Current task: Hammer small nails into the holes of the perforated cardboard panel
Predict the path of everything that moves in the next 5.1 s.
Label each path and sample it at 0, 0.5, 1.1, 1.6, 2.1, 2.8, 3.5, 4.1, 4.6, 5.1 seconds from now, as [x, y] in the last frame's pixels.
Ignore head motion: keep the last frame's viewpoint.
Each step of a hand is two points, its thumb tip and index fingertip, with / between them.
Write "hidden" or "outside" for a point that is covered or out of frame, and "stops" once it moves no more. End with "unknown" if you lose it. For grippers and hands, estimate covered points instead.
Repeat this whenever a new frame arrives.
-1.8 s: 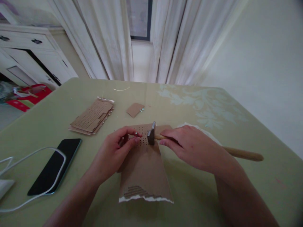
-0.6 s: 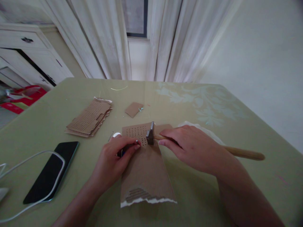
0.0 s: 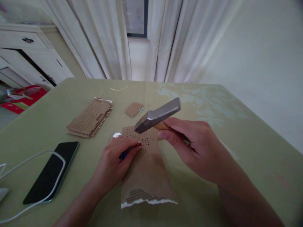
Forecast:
hammer with wooden handle: [154, 118] [144, 137] [144, 138] [142, 145] [151, 139] [150, 139] [149, 138] [158, 115] [147, 133] [148, 132]
small metal nail: hidden hidden hidden hidden hidden [114, 127] [143, 142] [144, 143] [146, 145] [146, 145]
left hand: [138, 145]/[141, 146] [139, 148]/[142, 148] [141, 149]/[142, 148] [143, 151]/[142, 139] [117, 133]/[116, 132] [112, 130]/[114, 129] [141, 144]/[142, 143] [143, 145]/[144, 145] [145, 147]/[146, 147] [144, 147]/[146, 148]
right hand: [158, 133]/[157, 139] [155, 142]/[156, 149] [154, 145]/[154, 150] [154, 148]/[155, 152] [161, 143]/[166, 152] [161, 143]/[167, 152] [160, 144]/[164, 150] [163, 130]/[164, 139] [159, 140]/[163, 148] [157, 141]/[158, 147]

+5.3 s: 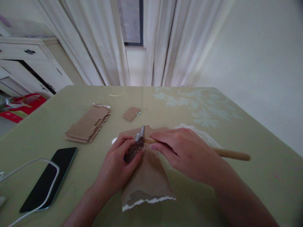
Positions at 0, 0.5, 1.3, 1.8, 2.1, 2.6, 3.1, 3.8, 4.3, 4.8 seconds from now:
hammer with wooden handle: [141, 139] [144, 139] [148, 139] [152, 140] [152, 140] [151, 140] [151, 139] [150, 139] [149, 135] [151, 125]
small metal nail: hidden hidden hidden [115, 148] [115, 145] [114, 140] [139, 142] [142, 144] stops
left hand: [141, 150]/[140, 146] [145, 153]/[138, 138] [142, 151]/[131, 129] [113, 139]/[113, 132] [111, 146]/[113, 147] [111, 141]/[112, 144] [136, 143]/[135, 142] [141, 147]/[143, 146] [142, 147]/[144, 147] [142, 148]/[145, 148]

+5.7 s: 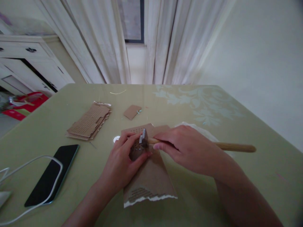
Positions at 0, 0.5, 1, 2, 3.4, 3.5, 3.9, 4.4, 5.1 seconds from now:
hammer with wooden handle: [144, 141] [153, 138] [153, 139] [155, 137] [151, 125] [154, 117] [156, 119] [154, 121] [153, 128]
small metal nail: [93, 146] [96, 142] [97, 140] [148, 146] [149, 145] [149, 144] [149, 144] [150, 144] [152, 144]
left hand: [148, 150]/[144, 137] [123, 134]/[121, 128] [98, 140]/[97, 142] [145, 145]/[145, 145] [143, 144]/[146, 144] [144, 144]/[147, 144] stops
right hand: [155, 144]/[157, 150] [163, 141]/[166, 146] [163, 142]/[166, 147] [165, 140]/[166, 143] [162, 133]/[164, 140] [163, 129]/[163, 137] [165, 130]/[166, 140] [163, 132]/[161, 138] [164, 137]/[162, 144]

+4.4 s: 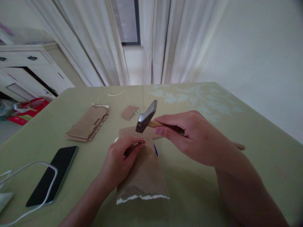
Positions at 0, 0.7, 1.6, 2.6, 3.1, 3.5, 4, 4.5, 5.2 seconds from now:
hammer with wooden handle: [146, 119] [145, 126] [146, 130] [145, 128] [150, 112] [147, 115] [148, 115] [151, 122] hidden
perforated cardboard panel with torn edge: [141, 163] [141, 163] [142, 163] [142, 164] [142, 163] [142, 163] [148, 160] stops
left hand: [140, 144]/[144, 143] [141, 144]/[145, 144] [141, 144]/[144, 148] [142, 145]/[146, 146] [144, 145]/[146, 146] [142, 145]/[145, 146] [146, 143]/[148, 143] [146, 144]/[148, 145] [147, 145]/[148, 147]
right hand: [154, 129]/[153, 135] [156, 134]/[155, 142] [156, 137]/[156, 145] [155, 138]/[155, 145] [149, 128]/[160, 128] [143, 134]/[151, 128] [142, 131]/[151, 128] [159, 128]/[161, 134] unknown

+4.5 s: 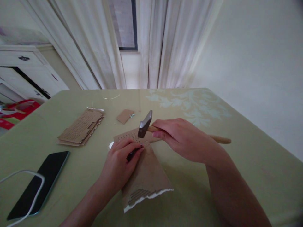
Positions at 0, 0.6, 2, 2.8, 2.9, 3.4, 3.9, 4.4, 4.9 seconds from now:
hammer with wooden handle: [145, 126] hidden [145, 121] [155, 125] [157, 126] [154, 130] [147, 122] [146, 123] [148, 121]
small metal nail: [143, 146] [143, 148] [141, 144] [146, 147] [145, 147] [145, 148] [144, 147] [120, 139] [105, 138]
left hand: [141, 148]/[143, 149] [142, 149]/[143, 151] [141, 148]/[144, 148] [144, 150]/[146, 152] [144, 150]/[146, 152] [144, 149]/[146, 152] [143, 150]/[145, 152] [123, 141]/[125, 145] [113, 138]/[116, 143]

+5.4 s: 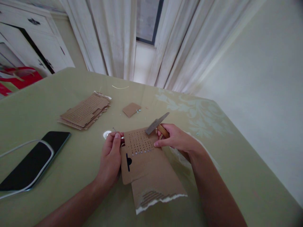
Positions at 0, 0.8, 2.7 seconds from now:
perforated cardboard panel with torn edge: [148, 164] [136, 160] [139, 163]
left hand: [123, 131]/[124, 137] [118, 125]/[117, 128] [144, 146]/[147, 149]
right hand: [154, 146]/[160, 136] [150, 139]/[156, 140] unknown

